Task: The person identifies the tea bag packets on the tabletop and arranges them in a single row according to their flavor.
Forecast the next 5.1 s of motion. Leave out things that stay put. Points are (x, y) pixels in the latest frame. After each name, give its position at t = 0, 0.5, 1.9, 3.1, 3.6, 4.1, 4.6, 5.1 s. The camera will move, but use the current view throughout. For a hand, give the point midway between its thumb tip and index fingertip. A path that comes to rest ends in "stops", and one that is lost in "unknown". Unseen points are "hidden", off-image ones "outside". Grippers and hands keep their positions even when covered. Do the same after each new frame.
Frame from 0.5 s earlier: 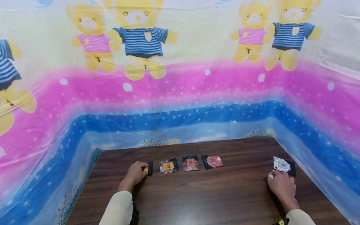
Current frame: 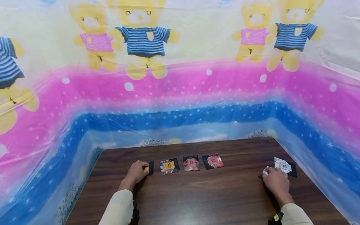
white and black tea bag packet: (272, 176) (263, 171) (243, 161) (233, 159) stops
right hand: (258, 169) (250, 166) (231, 158) (221, 156) (220, 156) (226, 151) (249, 153) (270, 160)

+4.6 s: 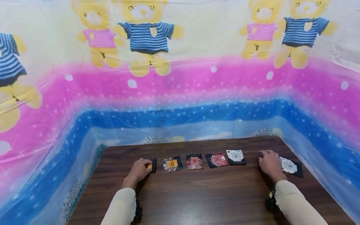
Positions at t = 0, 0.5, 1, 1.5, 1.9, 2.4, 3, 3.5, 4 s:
white and black tea bag packet: (291, 167) (291, 167) (290, 167) (286, 166) (281, 164) (275, 162) (268, 160) (261, 159) (256, 158)
right hand: (253, 152) (275, 159) (274, 160) (270, 159) (266, 158) (260, 157) (253, 155) (247, 153) (243, 153)

